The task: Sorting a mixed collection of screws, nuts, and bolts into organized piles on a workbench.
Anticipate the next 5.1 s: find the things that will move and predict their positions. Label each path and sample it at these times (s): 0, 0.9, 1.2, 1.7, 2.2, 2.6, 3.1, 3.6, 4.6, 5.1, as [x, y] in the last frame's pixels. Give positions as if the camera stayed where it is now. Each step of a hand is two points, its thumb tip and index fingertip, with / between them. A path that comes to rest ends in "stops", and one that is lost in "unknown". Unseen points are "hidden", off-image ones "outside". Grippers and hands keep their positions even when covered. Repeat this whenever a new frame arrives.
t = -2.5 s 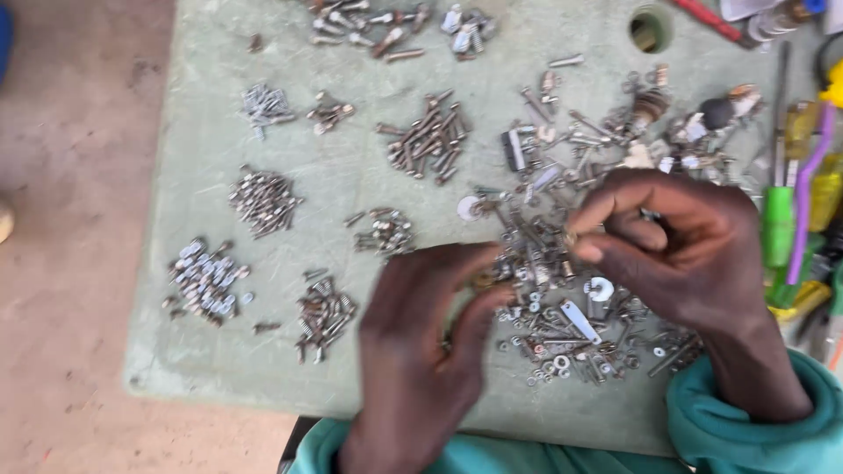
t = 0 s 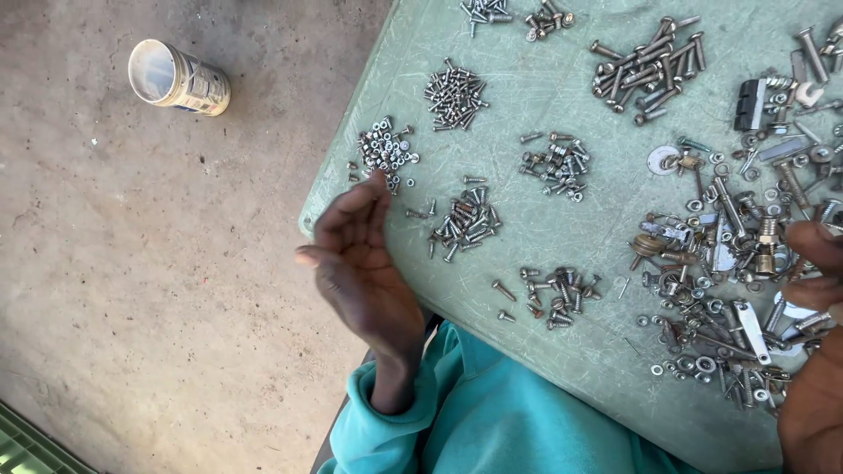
long rusty bolt: hidden hidden hidden hidden hidden hidden outside [791, 195] [815, 140] [831, 100]
left hand: [302, 267]/[358, 197] [508, 292]/[522, 225] [390, 272]/[370, 223] [415, 240]/[446, 181] [508, 271]/[482, 216] [752, 277]/[751, 221] outside outside outside outside

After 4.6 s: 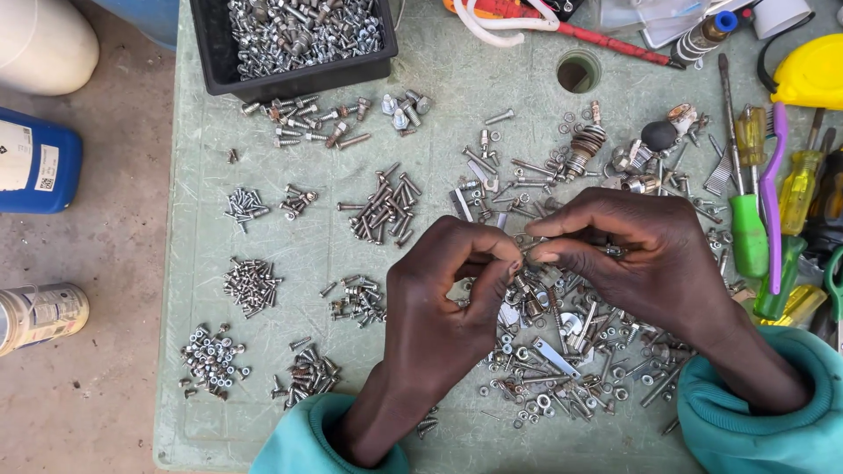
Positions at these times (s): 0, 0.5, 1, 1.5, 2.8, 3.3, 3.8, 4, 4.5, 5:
long rusty bolt: [494, 224] [475, 211] [423, 179] [395, 168] [466, 207] [507, 109] stops
heap of mixed screws, nuts and washers: [573, 309] [573, 309] [563, 295] [572, 297] [581, 302] stops
left hand: [504, 257]/[512, 253] [462, 243]/[438, 247] [399, 216]/[371, 228] [367, 210]/[341, 223] [451, 237]/[442, 231] [455, 235]/[451, 222] [499, 266]/[512, 255] [511, 267]/[518, 253] [531, 284]/[537, 271] [578, 298]/[577, 270]
right hand: [536, 257]/[535, 232] [574, 202]/[563, 214] [510, 259]/[475, 230] [563, 212]/[537, 194] [481, 228]/[476, 215] [575, 119]/[566, 103] [640, 281]/[628, 270] [640, 311]/[629, 299] [606, 291]/[575, 270] [647, 291]/[615, 286]

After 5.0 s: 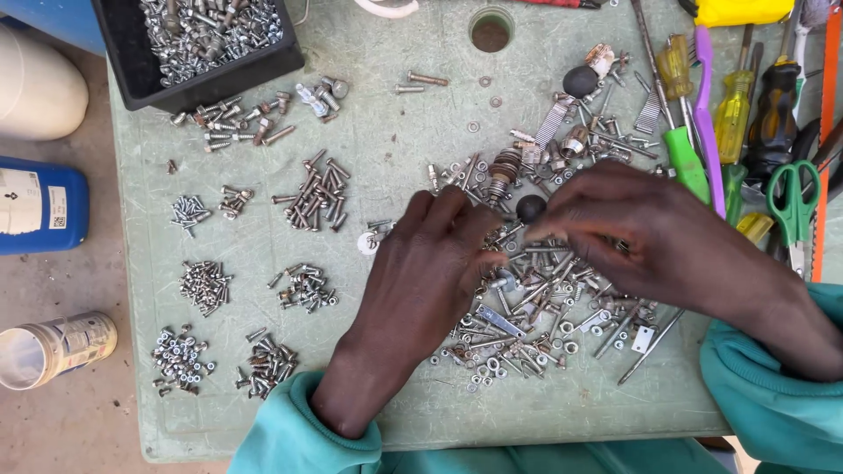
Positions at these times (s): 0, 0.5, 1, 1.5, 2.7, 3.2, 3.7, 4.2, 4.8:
long steel bolt: hidden [414, 205] [396, 119] [410, 122] stops
short thick bolt: hidden hidden hidden [506, 216] [402, 92] stops
left hand: [501, 256]/[494, 228] [413, 206]/[418, 201] [388, 139]/[394, 122] [491, 214]/[497, 179] [428, 218]/[433, 189] [430, 217]/[426, 204] [361, 153]/[364, 144] [385, 192]/[393, 181] [371, 224]/[399, 192]
right hand: [560, 239]/[524, 237] [581, 194]/[547, 191] [531, 235]/[520, 211] [528, 233]/[532, 213] [535, 223]/[519, 212] [484, 210]/[474, 186] [529, 228]/[515, 219] [547, 175]/[530, 167] [537, 174]/[526, 163]

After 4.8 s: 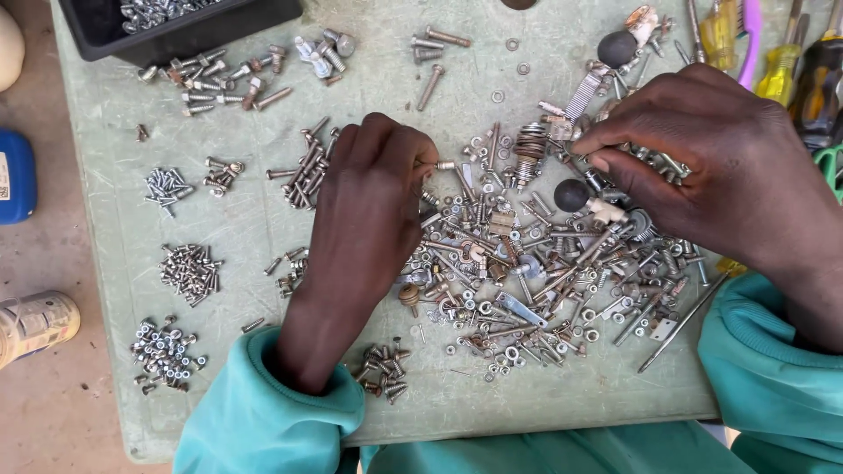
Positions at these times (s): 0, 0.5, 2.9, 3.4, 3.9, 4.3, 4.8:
heap of mixed screws, nuts and washers: [540, 250] [540, 250] [540, 250] [540, 250] [540, 250] [540, 250] [549, 227]
left hand: [391, 209]/[428, 174] [425, 183]/[470, 142] outside/[250, 458] [337, 424]/[328, 362] outside/[315, 368] [383, 383]/[366, 346] [377, 363]/[378, 352]
right hand: [590, 158]/[577, 146] [590, 194]/[534, 194] unknown

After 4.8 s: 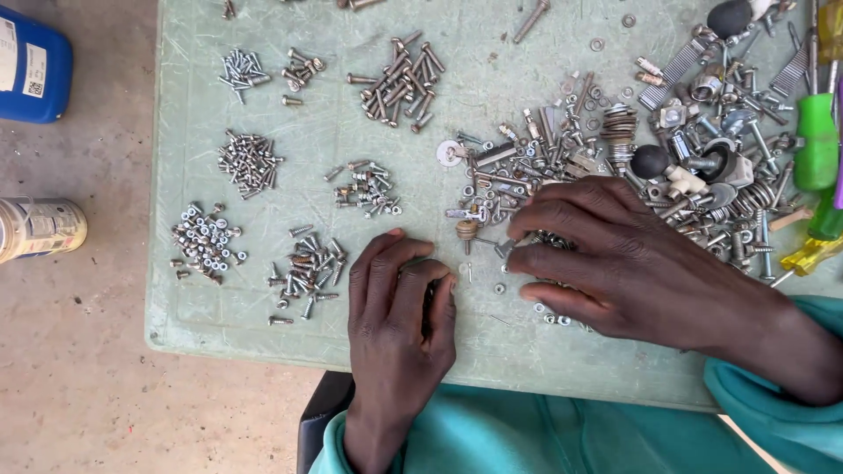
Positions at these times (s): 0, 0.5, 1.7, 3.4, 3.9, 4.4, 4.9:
green-handled screwdriver: [815, 138] [815, 138] [815, 138] outside outside hidden hidden
purple toothbrush: hidden hidden [830, 85] [830, 85] outside hidden hidden
heap of mixed screws, nuts and washers: [619, 191] [607, 178] [652, 235] [641, 180] stops
left hand: [444, 275]/[443, 268] [436, 273]/[436, 268] [449, 288]/[450, 286] unknown
right hand: [522, 295]/[513, 266] [521, 254]/[518, 234] [594, 276]/[572, 240] outside [806, 140]/[800, 120] [689, 323]/[670, 286] [618, 290]/[611, 253]

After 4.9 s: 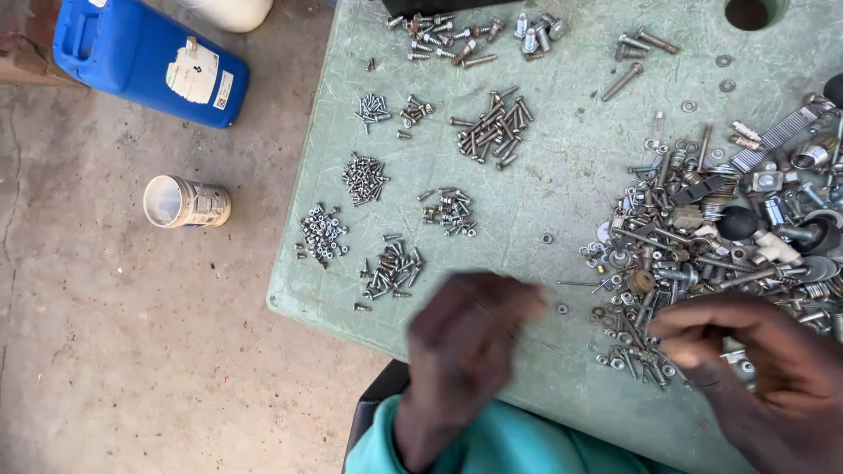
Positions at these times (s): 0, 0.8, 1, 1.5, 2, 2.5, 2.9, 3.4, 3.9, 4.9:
black round knob: [736, 222] [736, 222] [736, 222] [736, 222] [754, 206] stops
heap of mixed screws, nuts and washers: [718, 250] [718, 250] [724, 249] [709, 243] [726, 237] [718, 256] [718, 256] [718, 256] [718, 256] [711, 273]
left hand: [506, 311]/[539, 305] [782, 336]/[825, 337] outside outside [839, 346]/[841, 319] outside [687, 315]/[694, 313] [625, 287]/[648, 278] [622, 291]/[628, 287] [545, 315]/[552, 305]
right hand: [669, 351]/[669, 315] outside outside outside outside outside outside outside outside [745, 139]/[710, 146]

